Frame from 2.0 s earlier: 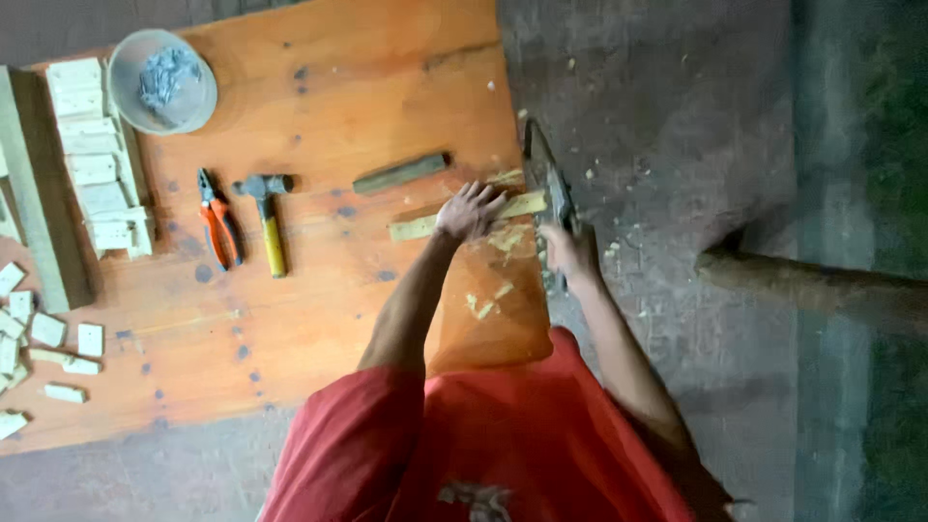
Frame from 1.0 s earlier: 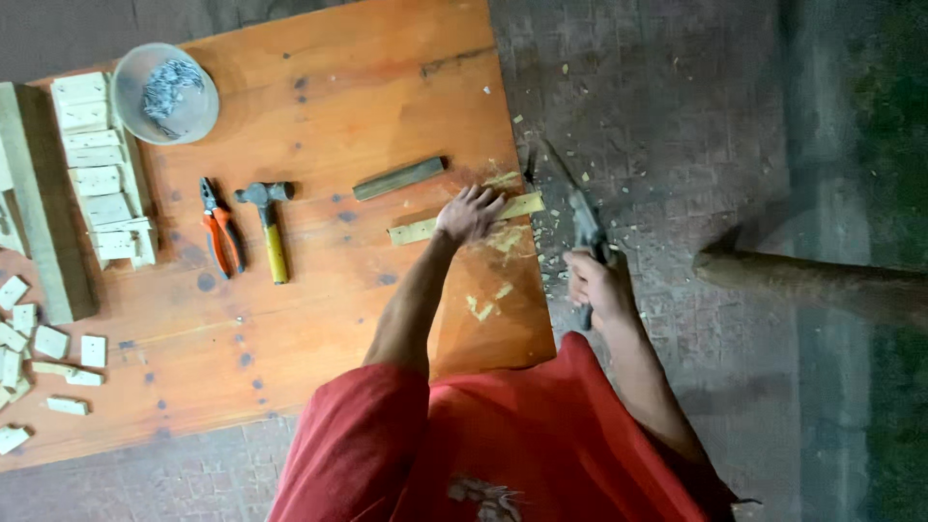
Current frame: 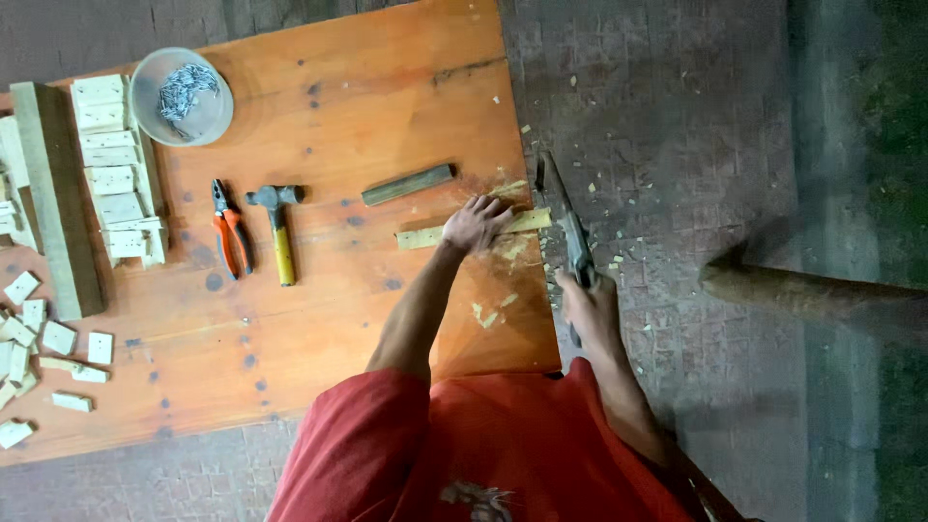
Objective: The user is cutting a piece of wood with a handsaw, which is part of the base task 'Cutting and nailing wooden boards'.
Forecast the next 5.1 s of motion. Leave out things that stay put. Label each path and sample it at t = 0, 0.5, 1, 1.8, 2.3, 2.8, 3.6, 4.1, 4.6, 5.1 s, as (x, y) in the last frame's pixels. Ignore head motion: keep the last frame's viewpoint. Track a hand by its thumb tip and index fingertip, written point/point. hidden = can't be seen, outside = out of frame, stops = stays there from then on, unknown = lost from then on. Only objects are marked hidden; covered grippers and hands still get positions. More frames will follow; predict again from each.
metal hacksaw: (571, 225) (570, 190) (557, 172) (580, 169) (589, 207) (589, 212) (573, 216) (561, 176) (573, 215) (559, 172)
right hand: (559, 276)/(566, 301) (556, 219)/(568, 244) (546, 194)/(552, 214) (575, 188)/(579, 214) (581, 249)/(586, 280) (580, 255)/(584, 285) (559, 275)/(563, 296) (554, 218)/(556, 237) (559, 275)/(560, 295) (550, 199)/(549, 221)

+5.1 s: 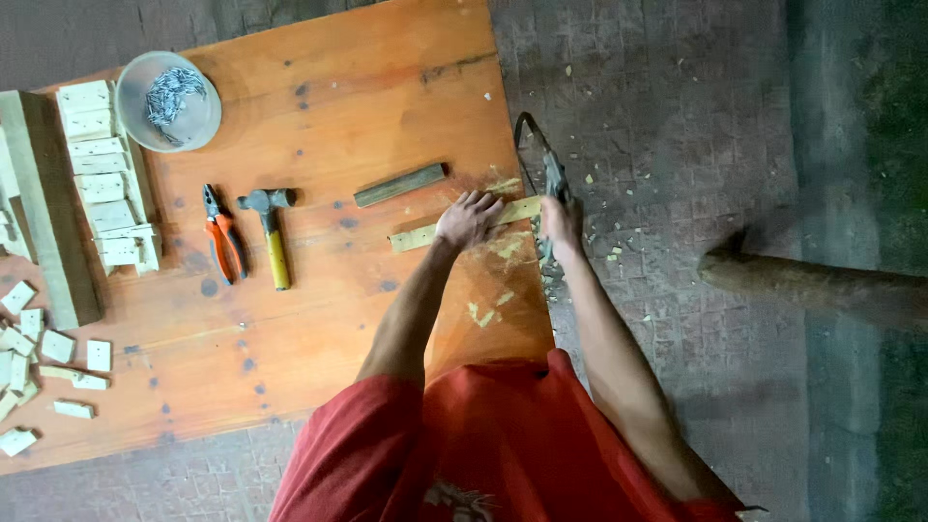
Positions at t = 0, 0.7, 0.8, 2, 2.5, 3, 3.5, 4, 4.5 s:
metal hacksaw: (551, 171) (573, 217) (557, 192) (551, 183) (566, 225) (547, 172) (566, 219) (545, 171) (569, 218)
right hand: (542, 199)/(542, 221) (562, 264)/(566, 290) (550, 235)/(555, 254) (542, 225)/(543, 252) (556, 280)/(560, 306) (539, 196)/(539, 218) (556, 264)/(568, 292) (537, 192)/(542, 209) (558, 260)/(564, 286)

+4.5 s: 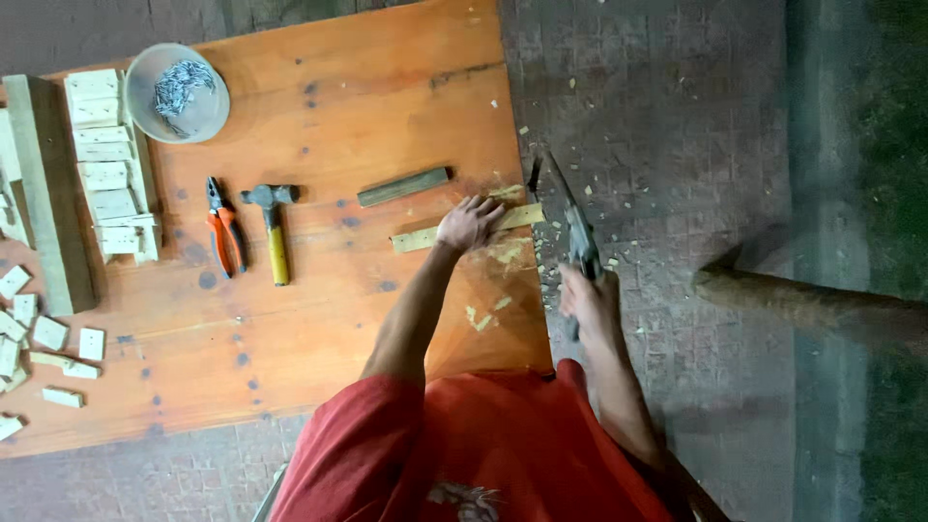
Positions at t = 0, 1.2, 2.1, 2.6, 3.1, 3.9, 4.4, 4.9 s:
metal hacksaw: (574, 225) (582, 235) (574, 182) (568, 175) (580, 212) (588, 245) (584, 236) (555, 178)
right hand: (562, 265)/(567, 292) (568, 287)/(581, 315) (570, 202)/(578, 221) (556, 202)/(565, 220) (567, 264)/(578, 291) (573, 304)/(584, 335) (570, 289)/(579, 317) (545, 201)/(545, 224)

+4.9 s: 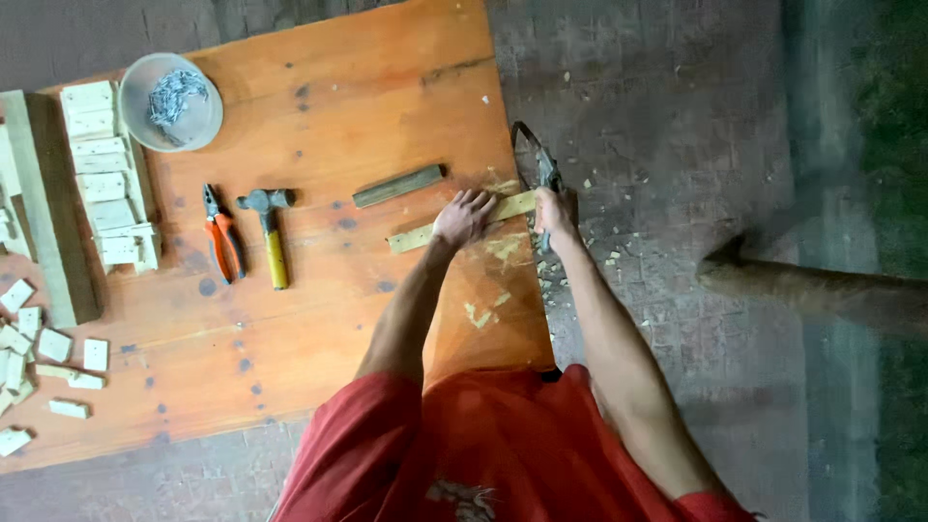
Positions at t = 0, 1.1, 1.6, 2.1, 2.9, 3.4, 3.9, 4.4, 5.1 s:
metal hacksaw: (545, 171) (575, 225) (552, 189) (574, 185) (561, 200) (553, 208) (551, 181) (574, 224) (569, 193)
left hand: (485, 219)/(497, 199) (498, 229)/(498, 203) (497, 230)/(499, 207) (496, 230)/(499, 207) (500, 231)/(500, 206) (490, 222)/(500, 199) (496, 226)/(504, 201) (491, 224)/(503, 206) (500, 232)/(502, 206)
right hand: (536, 194)/(537, 217) (561, 273)/(573, 300) (541, 232)/(548, 252) (572, 210)/(579, 230) (547, 236)/(552, 255) (544, 255)/(552, 278) (543, 211)/(546, 230) (559, 273)/(568, 296) (565, 211)/(572, 230)

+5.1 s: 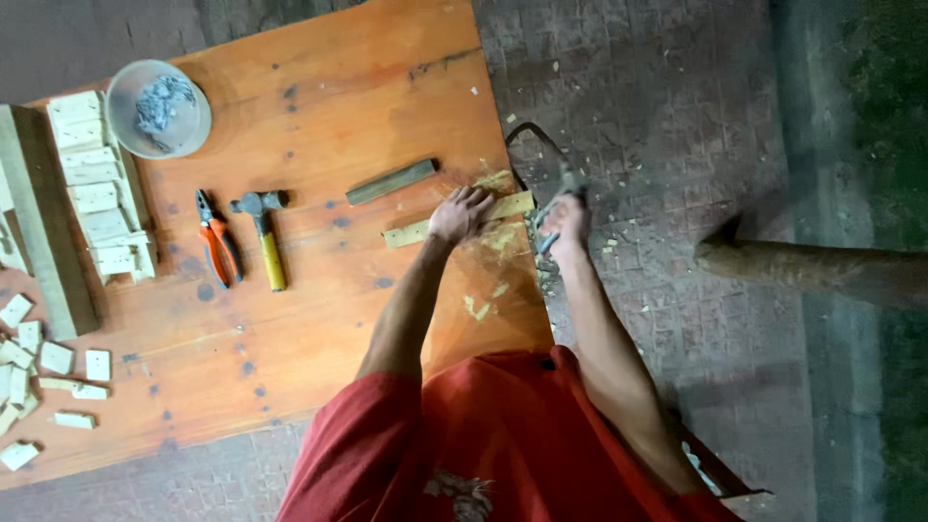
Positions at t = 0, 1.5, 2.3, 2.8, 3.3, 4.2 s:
metal hacksaw: (560, 180) (556, 220) (597, 205) (598, 253) (598, 271) (598, 273)
left hand: (494, 224)/(494, 197) (491, 222)/(493, 195) (487, 217)/(489, 195) (467, 228)/(462, 208) (458, 227)/(463, 209) (463, 241)/(456, 217)
right hand: (557, 198)/(564, 217) (547, 270)/(557, 294) (594, 238)/(605, 262) (595, 286)/(610, 309) (596, 305)/(609, 328) (590, 312)/(604, 336)

